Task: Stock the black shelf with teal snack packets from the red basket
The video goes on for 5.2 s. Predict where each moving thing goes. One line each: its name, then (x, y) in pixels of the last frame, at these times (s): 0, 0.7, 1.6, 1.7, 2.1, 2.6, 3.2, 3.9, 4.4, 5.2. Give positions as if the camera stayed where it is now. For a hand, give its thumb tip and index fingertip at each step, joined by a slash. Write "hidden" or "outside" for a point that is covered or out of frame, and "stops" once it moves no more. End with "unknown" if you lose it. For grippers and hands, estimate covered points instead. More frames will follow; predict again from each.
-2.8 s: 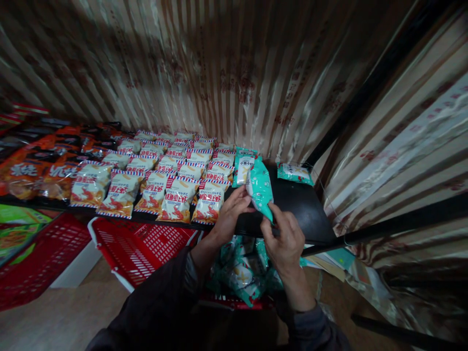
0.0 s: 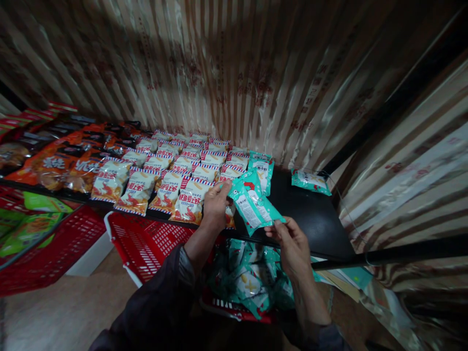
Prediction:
teal snack packet: (254, 204) (262, 201) (272, 192) (272, 192) (274, 193) (273, 193) (274, 193) (294, 194) (297, 198) (273, 187)
left hand: (234, 179)/(232, 189) (244, 183)/(245, 189) (272, 218)/(265, 193) (271, 220)/(266, 193) (268, 217)/(264, 193) (268, 219)/(266, 196) (268, 217)/(265, 195) (279, 232)/(281, 202) (278, 237)/(290, 210) (260, 217)/(260, 195)
right hand: (275, 221)/(274, 223) (280, 220)/(282, 226) (284, 218)/(286, 225) (284, 218)/(285, 224) (284, 218)/(285, 224) (282, 219)/(284, 225) (285, 220)/(290, 212) (287, 222)/(294, 206) (289, 217)/(288, 213) (277, 199)/(279, 193)

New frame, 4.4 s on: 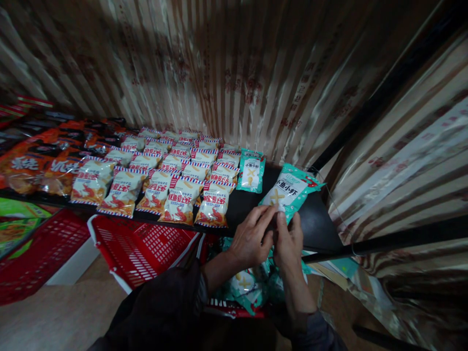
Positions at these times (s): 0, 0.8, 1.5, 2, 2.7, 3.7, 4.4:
teal snack packet: (287, 194) (263, 184) (250, 181) (250, 181) (249, 181) (248, 184) (249, 186)
left hand: (270, 233)/(281, 207) (252, 214)/(251, 193) (247, 211)/(247, 193) (247, 213)/(247, 195) (249, 215)/(246, 195) (250, 217)/(249, 196) (251, 220)/(250, 199)
right hand: (280, 214)/(279, 209) (268, 196)/(271, 190) (256, 189)/(259, 185) (256, 192)/(261, 188) (256, 184)/(262, 178) (257, 188)/(262, 181) (254, 199)/(260, 192)

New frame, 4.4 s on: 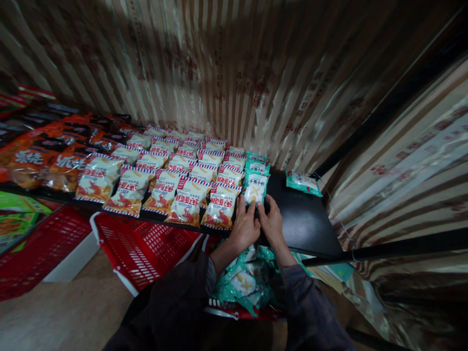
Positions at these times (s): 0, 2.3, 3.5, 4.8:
teal snack packet: hidden (287, 300) (266, 233) (295, 223)
left hand: (255, 223)/(255, 202) (274, 286)/(267, 293) (266, 208)/(260, 219) (271, 232)/(276, 224)
right hand: (260, 202)/(264, 195) (279, 281)/(271, 268) (288, 215)/(285, 220) (317, 214)/(316, 218)

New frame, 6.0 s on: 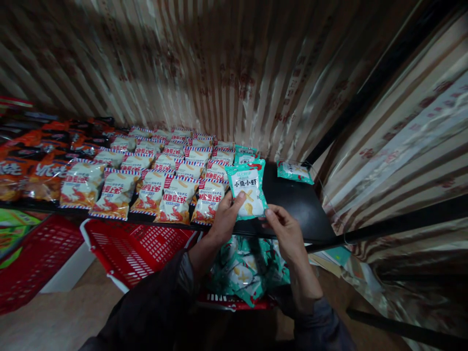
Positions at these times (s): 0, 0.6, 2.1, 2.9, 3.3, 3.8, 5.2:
teal snack packet: (247, 190) (246, 191) (261, 192) (240, 202) (240, 198) (243, 200) (241, 206)
left hand: (245, 192)/(246, 191) (244, 190)/(244, 186) (250, 194)/(244, 183) (226, 174)/(230, 185) (217, 171)/(223, 179) unknown
right hand: (267, 210)/(264, 208) (264, 212)/(267, 213) (268, 223)/(270, 224) (250, 229)/(241, 232) (259, 217)/(262, 215) (253, 218)/(254, 215) (267, 215)/(265, 219)

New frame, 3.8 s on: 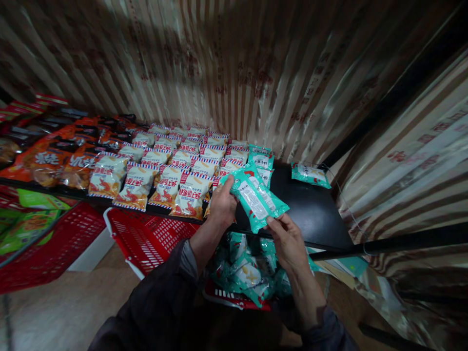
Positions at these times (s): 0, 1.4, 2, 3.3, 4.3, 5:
teal snack packet: (257, 199) (255, 205) (267, 208) (260, 215) (279, 192) (277, 200)
right hand: (267, 218)/(267, 215) (282, 215)/(279, 220) (299, 220)/(293, 221) (289, 231)/(280, 223) (276, 216)/(274, 215) (279, 211)/(283, 202)

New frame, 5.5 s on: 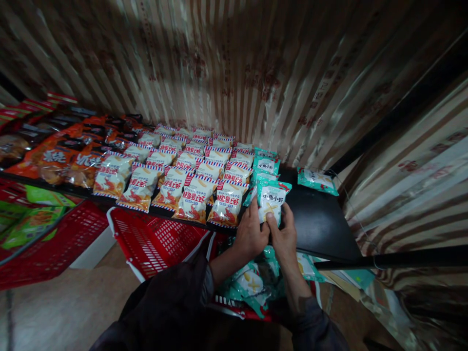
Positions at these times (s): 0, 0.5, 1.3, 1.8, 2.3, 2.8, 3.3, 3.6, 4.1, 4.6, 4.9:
teal snack packet: (271, 202) (267, 203) (266, 203) (264, 203) stops
right hand: (270, 213)/(281, 202) (267, 214)/(276, 204) (265, 213)/(275, 204) (264, 213)/(274, 203) (264, 213)/(273, 201) (264, 213)/(272, 201) (262, 213)/(271, 202) (263, 212)/(274, 200) (264, 213)/(273, 199) (266, 212)/(280, 198) (266, 213)/(276, 197)

